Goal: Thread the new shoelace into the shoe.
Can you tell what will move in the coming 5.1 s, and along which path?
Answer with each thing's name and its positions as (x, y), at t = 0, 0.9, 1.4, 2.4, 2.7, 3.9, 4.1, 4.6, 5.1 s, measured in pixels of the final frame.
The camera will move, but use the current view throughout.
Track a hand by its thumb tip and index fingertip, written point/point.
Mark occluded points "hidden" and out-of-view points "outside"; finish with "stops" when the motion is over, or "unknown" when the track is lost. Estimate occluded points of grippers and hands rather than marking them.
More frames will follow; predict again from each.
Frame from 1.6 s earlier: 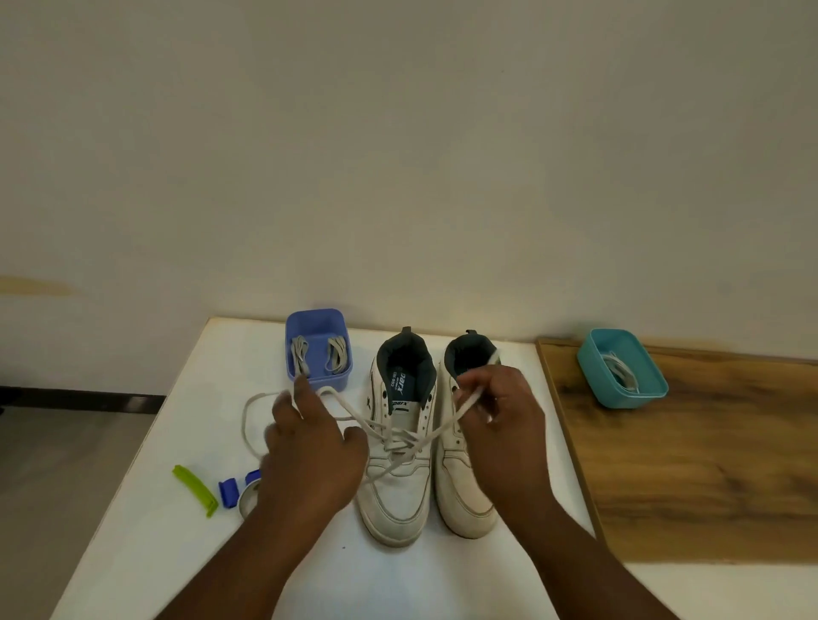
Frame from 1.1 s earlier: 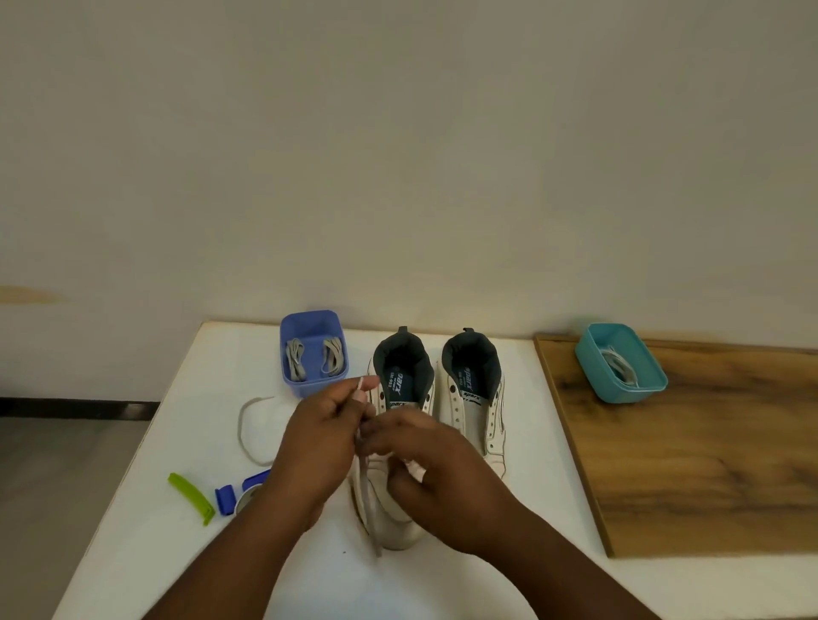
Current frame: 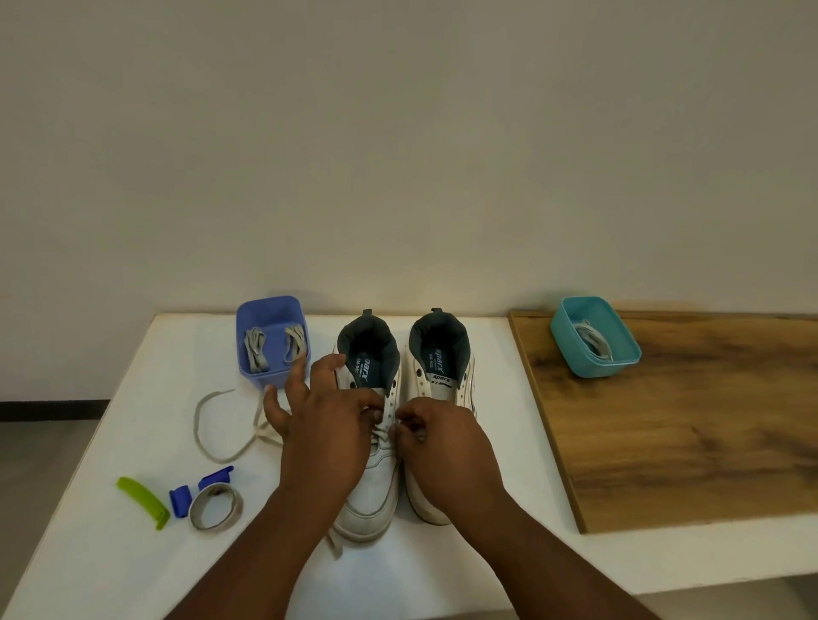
white shoelace: (381, 432) (381, 434) (384, 424) (413, 414) (382, 423) (387, 415) (385, 417) (345, 436) (364, 423)
left hand: (367, 418)/(379, 409) (380, 413)/(384, 407) (395, 442)/(378, 401) (394, 448)/(377, 400) (393, 449)/(376, 397) (392, 443)/(375, 390) (372, 425)/(360, 366) (308, 357)/(310, 319) (322, 404)/(323, 390)
right hand: (394, 419)/(391, 410) (397, 418)/(396, 429) (452, 365)/(459, 338) (550, 334)/(567, 322) (410, 413)/(413, 382) (438, 377)/(434, 376) (445, 379)/(453, 366) (340, 473)/(348, 488) (394, 396)/(375, 375)

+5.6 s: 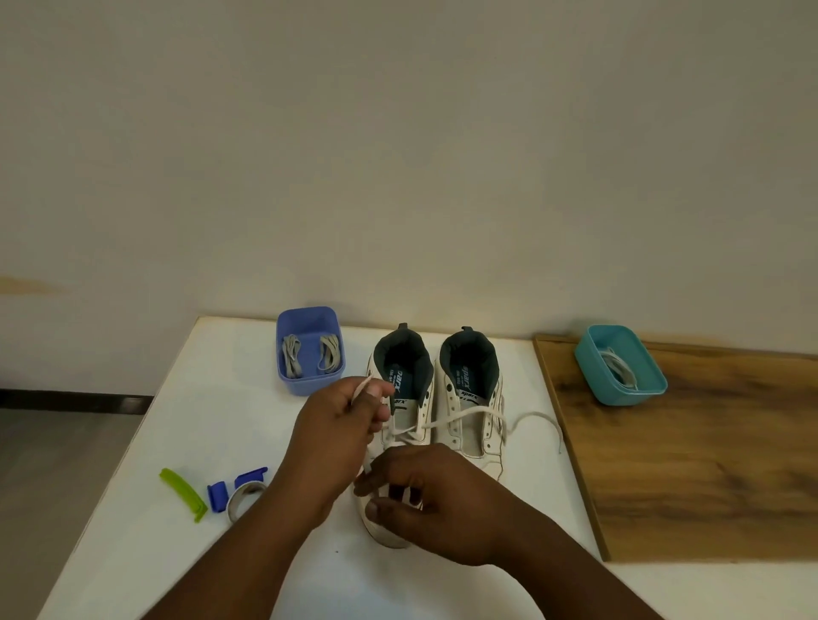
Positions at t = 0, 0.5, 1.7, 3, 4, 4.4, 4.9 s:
white shoelace: (403, 432) (402, 429) (415, 430) (413, 422) (426, 419) (431, 422) (424, 420)
left hand: (371, 383)/(391, 387) (389, 416)/(394, 436) (409, 413)/(406, 409) (426, 429)/(407, 392) (417, 419)/(406, 398) (406, 412)/(401, 400) (424, 429)/(403, 390)
right hand: (370, 497)/(355, 484) (409, 425)/(397, 413) (425, 417)/(423, 421) (439, 420)/(431, 401) (465, 396)/(466, 371) (484, 391)/(479, 390) (455, 409)/(453, 389)

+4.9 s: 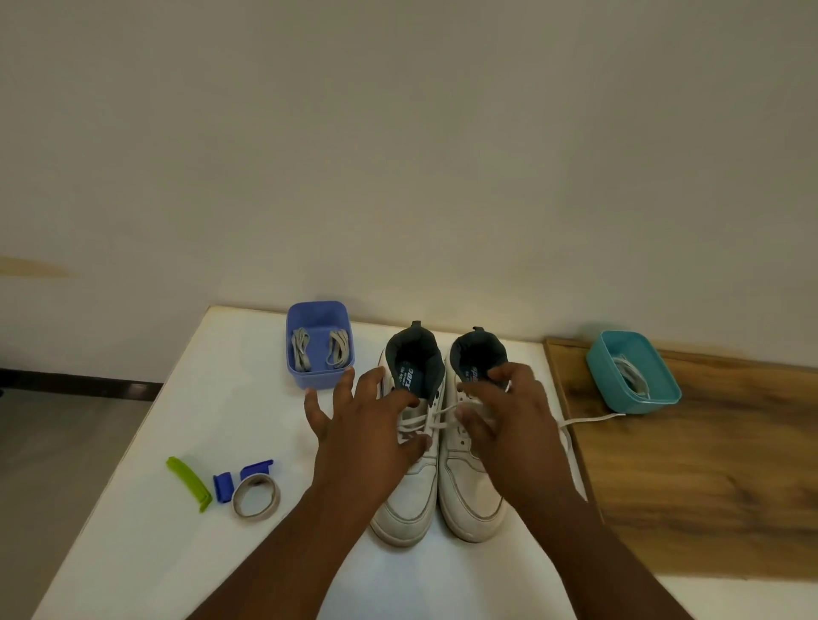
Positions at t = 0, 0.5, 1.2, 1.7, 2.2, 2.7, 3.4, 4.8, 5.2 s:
white shoelace: (432, 419) (433, 422) (444, 418) (406, 423) (446, 424) (430, 424) (411, 421) (390, 430) (396, 437)
left hand: (432, 428)/(412, 388) (434, 438)/(411, 391) (421, 363)/(445, 392) (385, 345)/(410, 362) (480, 496)/(478, 515) (428, 389)/(428, 413) (400, 405)/(410, 409) (363, 396)/(367, 400) (359, 397)/(367, 399)
right hand: (464, 410)/(463, 390) (455, 423)/(466, 406) (509, 369)/(506, 364) (438, 425)/(413, 412) (516, 363)/(480, 370) (417, 444)/(420, 466) (423, 413)/(414, 406) (402, 425)/(414, 401) (400, 440)/(419, 406)

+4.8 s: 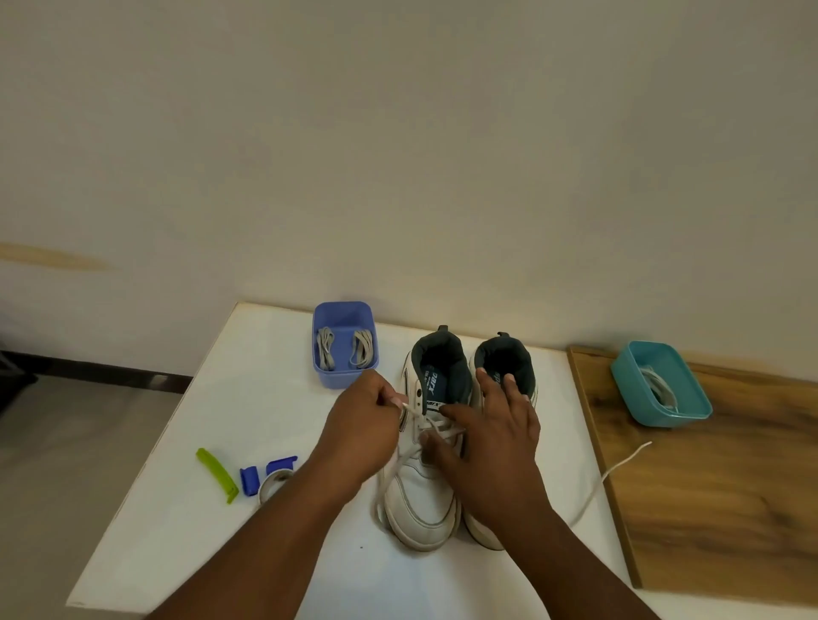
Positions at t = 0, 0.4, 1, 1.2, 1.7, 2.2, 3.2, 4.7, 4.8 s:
white shoelace: (415, 432) (421, 440) (434, 446) (434, 445) (434, 444) (422, 443) (433, 438) (434, 421) (432, 421)
left hand: (389, 397)/(393, 402) (385, 398)/(394, 401) (424, 442)/(401, 435) (420, 435)/(405, 439) (404, 404)/(402, 433) (401, 404)/(404, 427) (398, 380)/(395, 394) (441, 411)/(424, 394) (435, 402)/(423, 397)
right hand: (428, 428)/(439, 404) (425, 443)/(445, 409) (410, 521)/(448, 516) (394, 545)/(437, 515) (402, 541)/(439, 514) (442, 433)/(432, 433) (468, 414)/(451, 405) (444, 428)/(451, 403) (443, 429)/(449, 403)

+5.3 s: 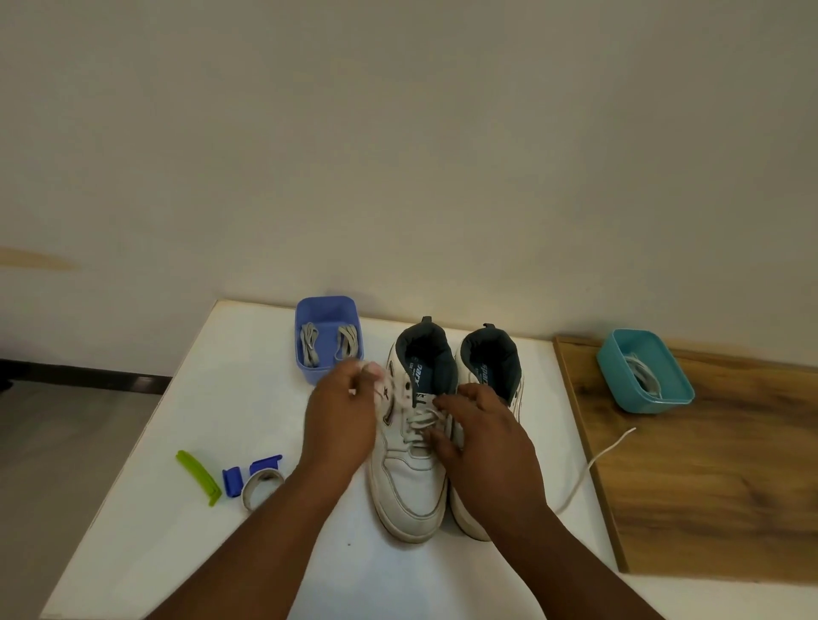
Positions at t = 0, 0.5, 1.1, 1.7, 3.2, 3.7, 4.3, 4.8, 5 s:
white shoelace: (414, 419) (401, 414) (429, 418) (403, 437) (411, 428) (414, 427) (404, 429) (403, 429) (399, 423)
left hand: (366, 362)/(378, 374) (323, 369)/(337, 375) (393, 375)/(368, 426) (394, 360)/(419, 378) (405, 389)/(408, 396) (378, 384)/(385, 374) (390, 401)/(398, 391) (391, 403)/(394, 408) (366, 386)/(372, 393)
right hand: (429, 426)/(434, 397) (422, 425)/(435, 399) (557, 370)/(549, 354) (437, 429)/(416, 441) (423, 403)/(416, 411) (435, 396)/(434, 392) (414, 407)/(405, 403) (413, 411)/(405, 398) (416, 420)/(410, 400)

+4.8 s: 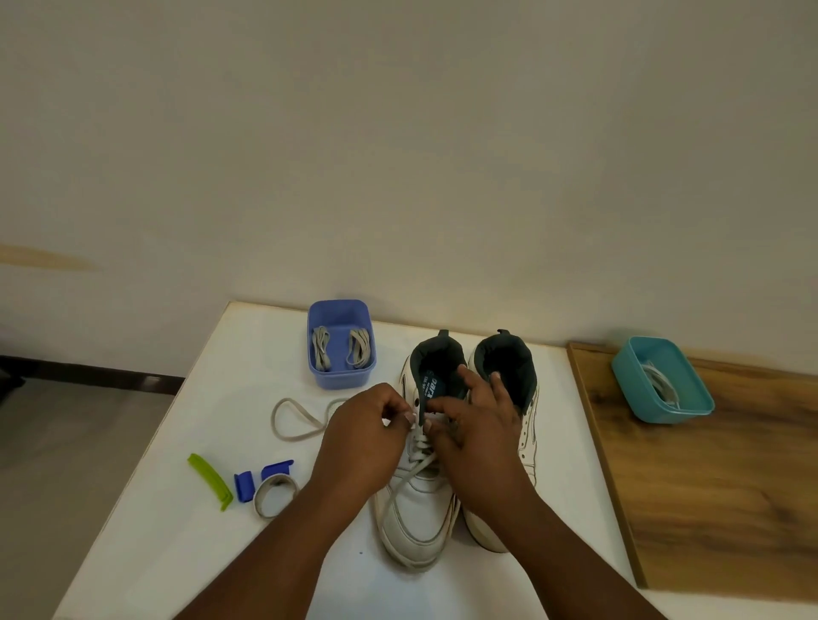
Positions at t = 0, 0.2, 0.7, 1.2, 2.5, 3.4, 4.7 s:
white shoelace: (418, 436) (414, 429) (411, 430) (399, 411) (416, 431) (418, 439) (430, 443)
left hand: (406, 409)/(409, 414) (381, 391)/(387, 399) (346, 330)/(356, 344) (280, 346)/(275, 331) (387, 399)/(384, 411) (410, 431)/(390, 417) (429, 407)/(432, 431)
right hand: (428, 417)/(420, 404) (431, 427)/(424, 406) (433, 412)/(427, 406) (464, 411)/(433, 414) (452, 400)/(439, 425) (427, 433)/(439, 384) (416, 441)/(431, 398)

